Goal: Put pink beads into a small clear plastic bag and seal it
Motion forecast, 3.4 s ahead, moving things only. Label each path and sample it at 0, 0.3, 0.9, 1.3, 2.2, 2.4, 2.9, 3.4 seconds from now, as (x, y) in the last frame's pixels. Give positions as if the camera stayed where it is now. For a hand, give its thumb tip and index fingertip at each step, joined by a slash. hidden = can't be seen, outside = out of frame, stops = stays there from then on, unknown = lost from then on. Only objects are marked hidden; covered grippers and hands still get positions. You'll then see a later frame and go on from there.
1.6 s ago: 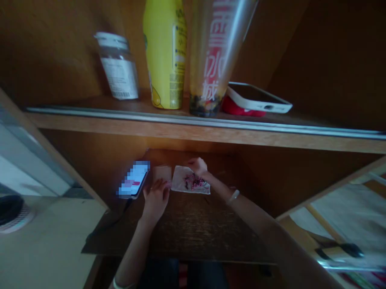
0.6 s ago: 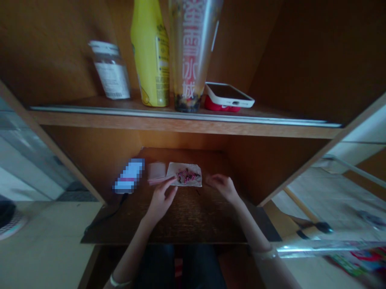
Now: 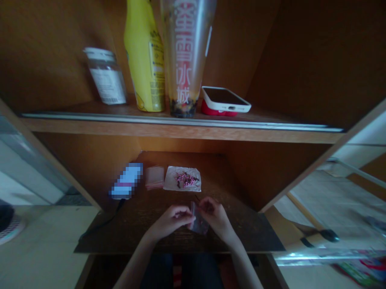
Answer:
small clear plastic zip bag: (198, 219) (194, 220) (191, 225) (191, 216) (194, 206) stops
left hand: (194, 217)/(191, 225) (194, 219)/(192, 223) (193, 222)/(188, 229) (185, 212)/(183, 212) (183, 218)/(199, 206) (184, 218)/(198, 214) (189, 214)/(195, 217) (183, 209)/(182, 199)
right hand: (196, 208)/(199, 209) (193, 213)/(197, 227) (192, 221)/(190, 232) (191, 214)/(193, 227) (194, 206)/(190, 201) (193, 204)/(192, 201) (197, 199)/(196, 200) (203, 193)/(204, 192)

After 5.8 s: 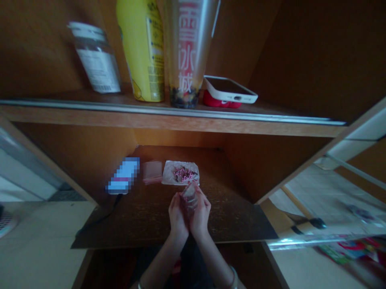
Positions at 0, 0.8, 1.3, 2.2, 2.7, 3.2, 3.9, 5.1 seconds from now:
small clear plastic zip bag: (190, 197) (186, 196) (185, 195) (184, 192) (195, 186) (197, 189) (199, 189) (186, 188)
left hand: (182, 193)/(183, 194) (177, 192)/(180, 191) (177, 191)/(179, 190) (175, 190)/(175, 190) (169, 189)/(172, 186) (161, 183)/(163, 182) (160, 177)/(163, 179) (179, 186)/(180, 185)
right hand: (195, 190)/(192, 184) (194, 185)/(192, 181) (193, 186)/(191, 183) (190, 185)/(189, 183) (200, 183)/(197, 181) (203, 186)/(200, 184) (205, 186)/(202, 184) (183, 194)/(183, 188)

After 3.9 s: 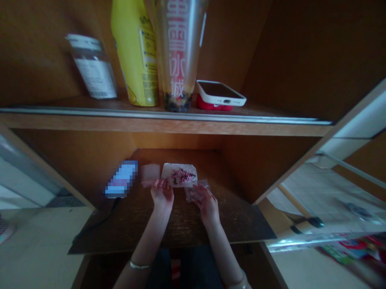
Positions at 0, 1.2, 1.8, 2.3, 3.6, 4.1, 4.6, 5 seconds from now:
small clear plastic zip bag: (197, 191) (184, 190) (203, 188) (205, 194) (202, 195) (202, 195) (202, 194) (199, 197)
left hand: (158, 180)/(161, 181) (177, 188)/(178, 187) (173, 174)/(175, 172) (170, 147)/(171, 147) unknown
right hand: (203, 187)/(200, 186) (181, 196)/(180, 190) (196, 191)/(196, 187) (199, 197)/(199, 193) (198, 198)/(196, 196) stops

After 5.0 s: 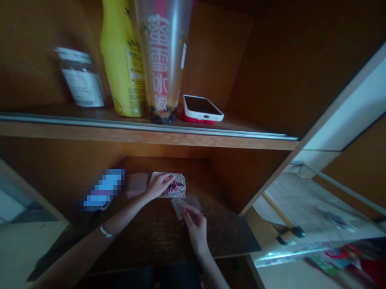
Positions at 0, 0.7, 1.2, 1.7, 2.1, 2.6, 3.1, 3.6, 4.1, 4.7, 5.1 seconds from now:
small clear plastic zip bag: (186, 208) (171, 251) (171, 236) (168, 227) (169, 230) (170, 232) (172, 232) (174, 233) (175, 233) (176, 234) (172, 237)
left hand: (175, 177)/(175, 182) (162, 246)/(158, 259) (163, 248)/(162, 253) (162, 250)/(161, 248) (162, 244)/(160, 243) (162, 245)/(160, 245) (166, 249)/(166, 249) (167, 249)/(167, 249) (168, 248)/(167, 249) (168, 251)/(169, 253) (166, 248)/(168, 248)
right hand: (184, 209)/(182, 207) (172, 255)/(169, 259) (177, 254)/(174, 258) (181, 237)/(181, 238) (178, 241)/(179, 242) (174, 245)/(177, 243) (171, 251)/(172, 246) (169, 253)/(169, 248) (170, 253)/(170, 250) (170, 255)/(169, 255) (174, 252)/(174, 252)

